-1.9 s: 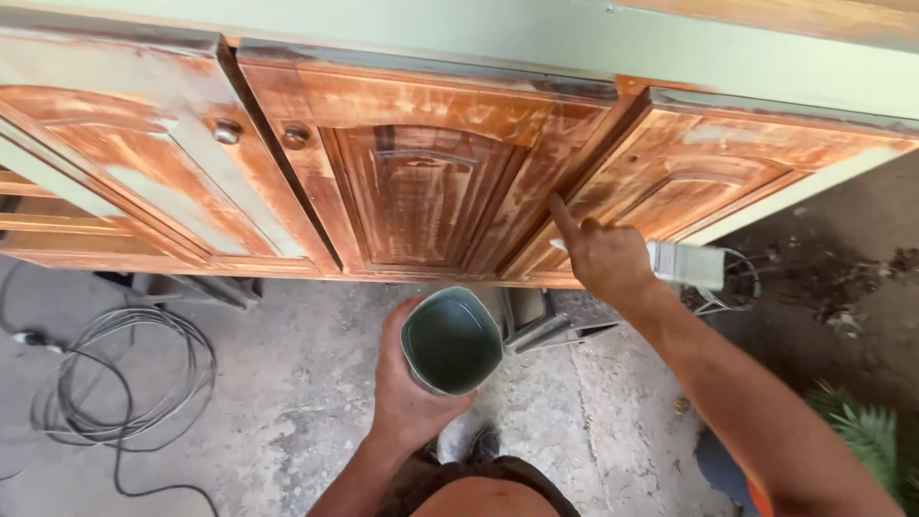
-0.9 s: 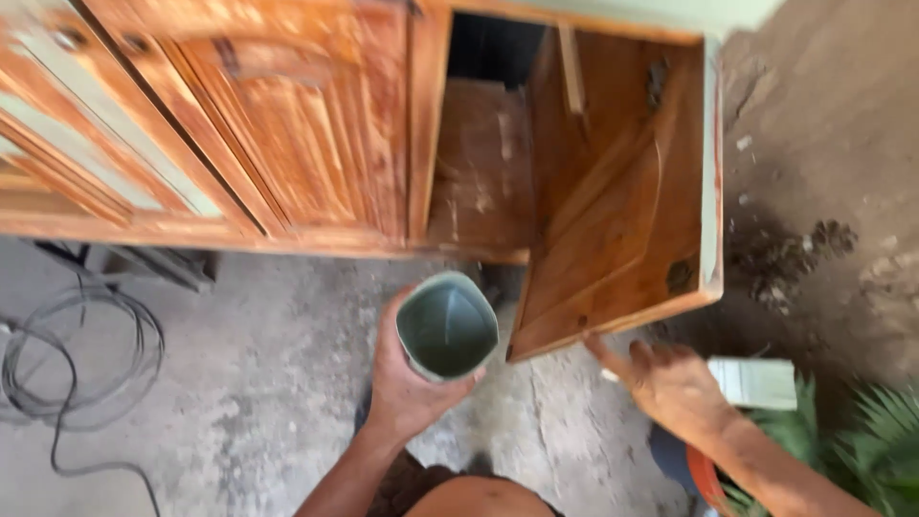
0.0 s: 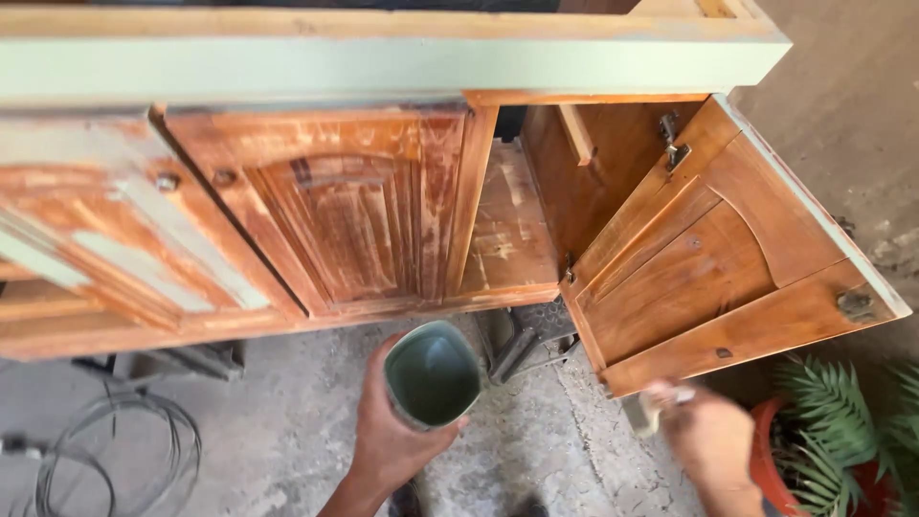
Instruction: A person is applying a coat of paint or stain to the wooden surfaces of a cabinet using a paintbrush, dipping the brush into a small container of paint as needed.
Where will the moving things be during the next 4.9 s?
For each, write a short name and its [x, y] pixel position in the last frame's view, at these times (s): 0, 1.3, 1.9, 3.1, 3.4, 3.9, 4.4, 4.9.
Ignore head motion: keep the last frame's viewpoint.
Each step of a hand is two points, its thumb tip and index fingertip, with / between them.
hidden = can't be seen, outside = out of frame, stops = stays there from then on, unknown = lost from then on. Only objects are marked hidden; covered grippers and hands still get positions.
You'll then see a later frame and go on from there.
small can of green paint: [431, 376] [390, 291] [372, 297] [386, 308] [374, 303] [375, 292] stops
white-handled paintbrush: [653, 406] [570, 181] [547, 154] [512, 179] [603, 157] [753, 134] [789, 125] [711, 141]
left hand: [463, 417]/[404, 335] [425, 328]/[366, 245] [404, 337]/[345, 254] [428, 345]/[383, 272] [412, 343]/[363, 276] [411, 325]/[367, 256] [419, 323]/[377, 250] [418, 322]/[376, 250]
right hand: [660, 390]/[653, 394] [600, 221]/[598, 201] [561, 178]/[562, 159] [511, 226]/[510, 209] [598, 192]/[583, 199] [781, 132]/[787, 146] [813, 122]/[815, 138] [697, 150]/[703, 162]

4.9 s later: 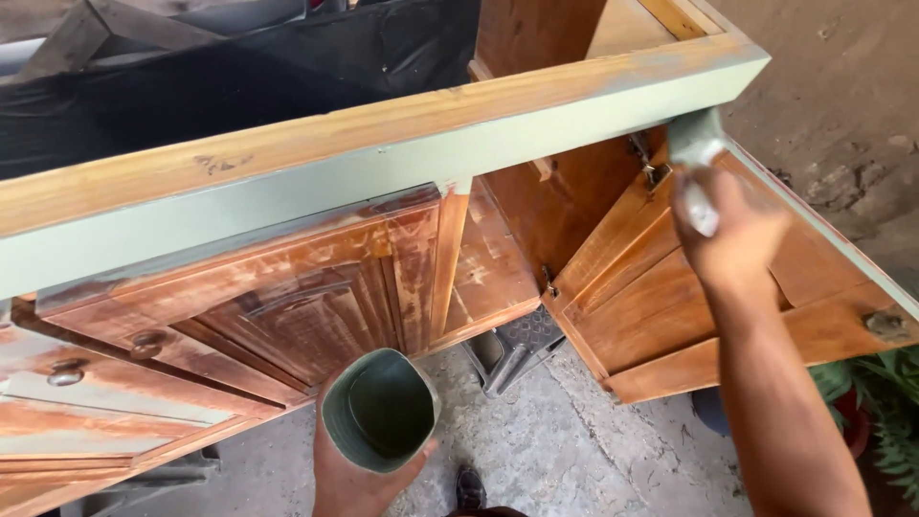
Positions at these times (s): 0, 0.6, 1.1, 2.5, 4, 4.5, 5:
small can of green paint: [379, 411] [367, 419] [373, 413] [332, 495] outside outside hidden
white-handled paintbrush: [695, 161] [772, 128] [734, 154] [526, 308] [475, 371] [446, 338] [457, 315]
left hand: [436, 442]/[361, 365] [423, 449]/[347, 370] [426, 444]/[353, 369] outside/[286, 440] outside outside unknown
right hand: [683, 172]/[690, 182] [798, 121]/[797, 133] [728, 167]/[733, 160] [537, 314]/[546, 326] [483, 384]/[481, 389] [453, 337]/[451, 346] [471, 323]/[462, 326]

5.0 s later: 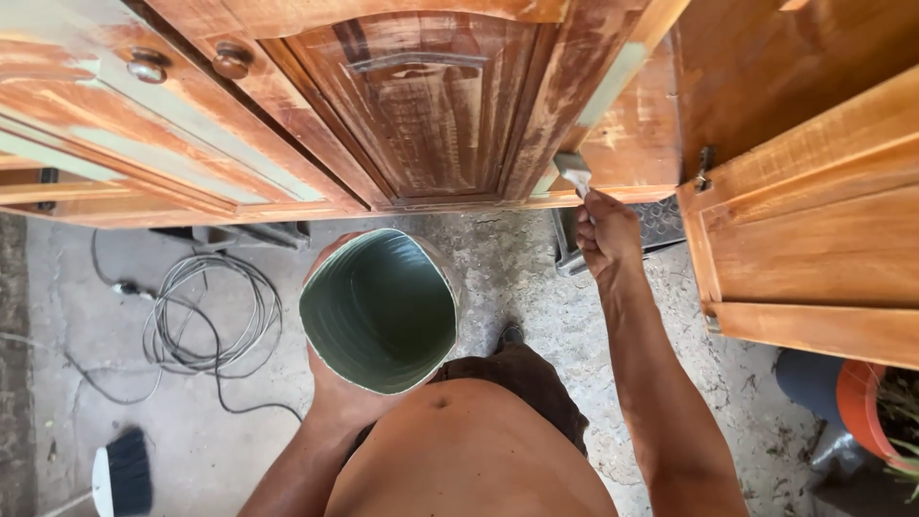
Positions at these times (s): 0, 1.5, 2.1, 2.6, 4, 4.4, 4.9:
small can of green paint: hidden [351, 339] [390, 307] [392, 292] [420, 285] [425, 288] [395, 316]
white-handled paintbrush: [579, 180] [552, 198] [640, 136] [699, 90] [644, 87] [674, 141] [558, 260]
right hand: [593, 195]/[580, 194] [565, 203]/[553, 209] [658, 177]/[635, 162] [691, 144]/[657, 145] [629, 131]/[623, 154] [678, 178]/[641, 247] [558, 275]/[552, 285]

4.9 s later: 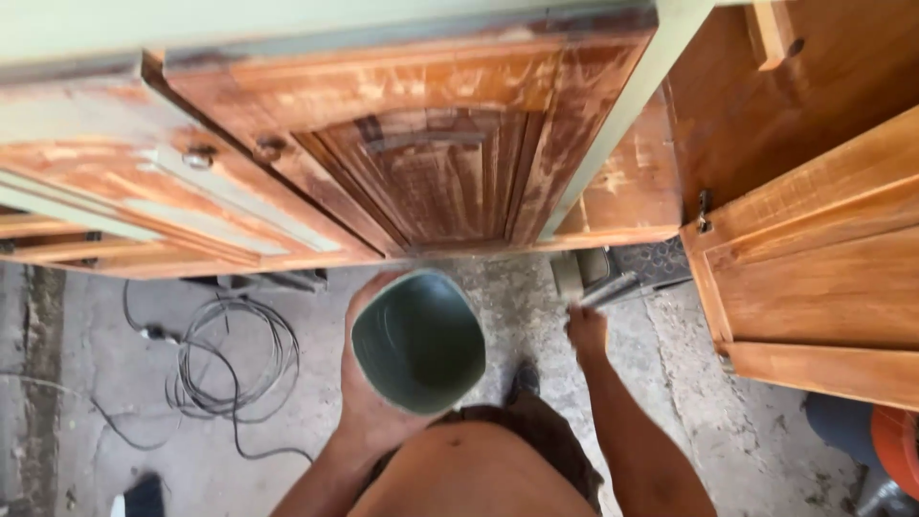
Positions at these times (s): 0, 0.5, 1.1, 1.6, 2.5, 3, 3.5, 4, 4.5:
small can of green paint: [418, 342] [431, 317] [419, 322] [451, 326] [462, 329] [479, 329] [487, 315] [431, 341] [375, 367]
white-handled paintbrush: [572, 292] [621, 191] [588, 205] [564, 241] [569, 251] [559, 250] [722, 185] [735, 205] [622, 265]
left hand: [465, 376]/[392, 260] [467, 376]/[405, 260] [467, 373]/[390, 261] [489, 383]/[418, 266] [503, 366]/[437, 275] [523, 367]/[464, 274] [536, 363]/[463, 255] [482, 387]/[391, 281] [392, 414]/[333, 314]
right hand: [572, 307]/[566, 316] [639, 222]/[623, 217] [588, 224]/[577, 239] [570, 251]/[562, 259] [574, 268]/[574, 283] [571, 262]/[561, 265] [727, 242]/[704, 266] [751, 256]/[742, 267] [632, 290]/[640, 298]

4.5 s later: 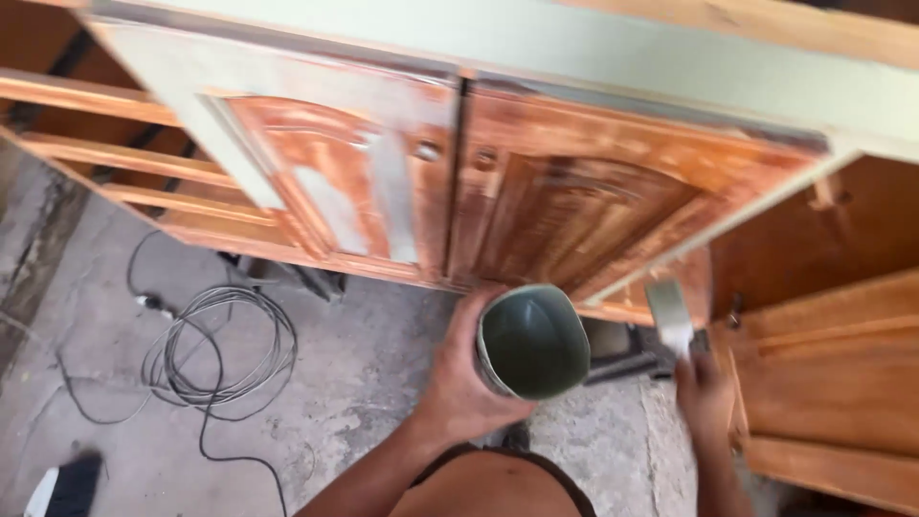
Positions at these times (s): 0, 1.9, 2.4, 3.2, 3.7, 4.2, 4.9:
small can of green paint: [530, 343] [347, 385] [412, 439] [516, 263] [504, 261] [505, 265] [516, 272]
white-handled paintbrush: [675, 330] outside outside [672, 387] [556, 319] [532, 286] [533, 288]
sanded wooden cabinet door with knob: [596, 201] [702, 322] [728, 333] [697, 328] stops
left hand: [533, 389]/[504, 290] [408, 412]/[351, 338] [454, 454]/[402, 354] [515, 312]/[506, 257] [508, 310]/[501, 257] [509, 314]/[504, 261] [514, 317]/[517, 268]
right hand: [683, 353]/[684, 363] outside/[802, 495] outside unknown

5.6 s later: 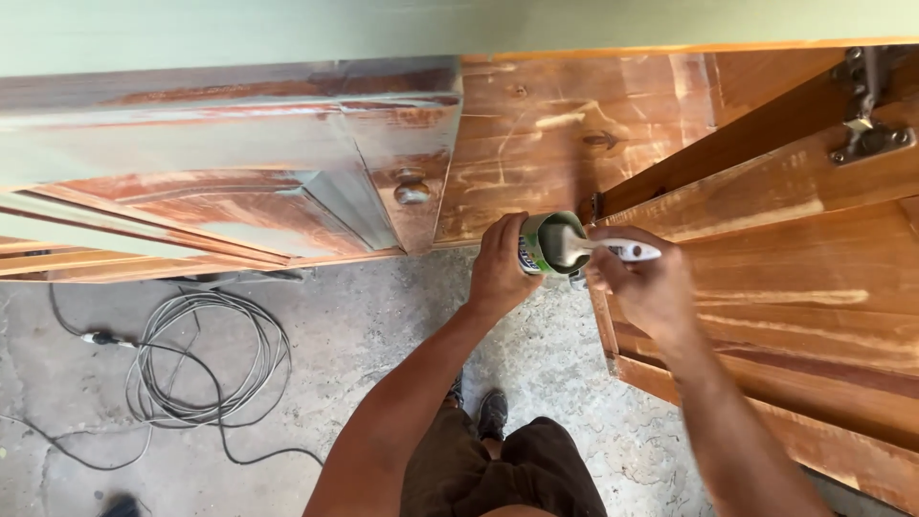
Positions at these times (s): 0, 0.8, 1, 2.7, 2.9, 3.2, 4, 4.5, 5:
small can of green paint: [551, 244] [530, 206] [524, 204] [546, 219] [546, 219] [546, 219] hidden hidden hidden
white-handled paintbrush: [592, 247] [599, 247] [599, 243] hidden outside outside outside outside [779, 294]
sanded wooden cabinet door with knob: [783, 294] [783, 294] [783, 294] [783, 294] [783, 294] [792, 271] [642, 245] [608, 195] [611, 177]
left hand: [540, 272]/[528, 215] [532, 242]/[508, 193] [526, 233]/[504, 192] outside outside [906, 509]/[828, 509] [613, 441]/[594, 434] [514, 312]/[505, 291] [494, 278]/[473, 252]
right hand: [600, 256]/[591, 234] [625, 281]/[617, 279] [619, 277]/[607, 272] unknown

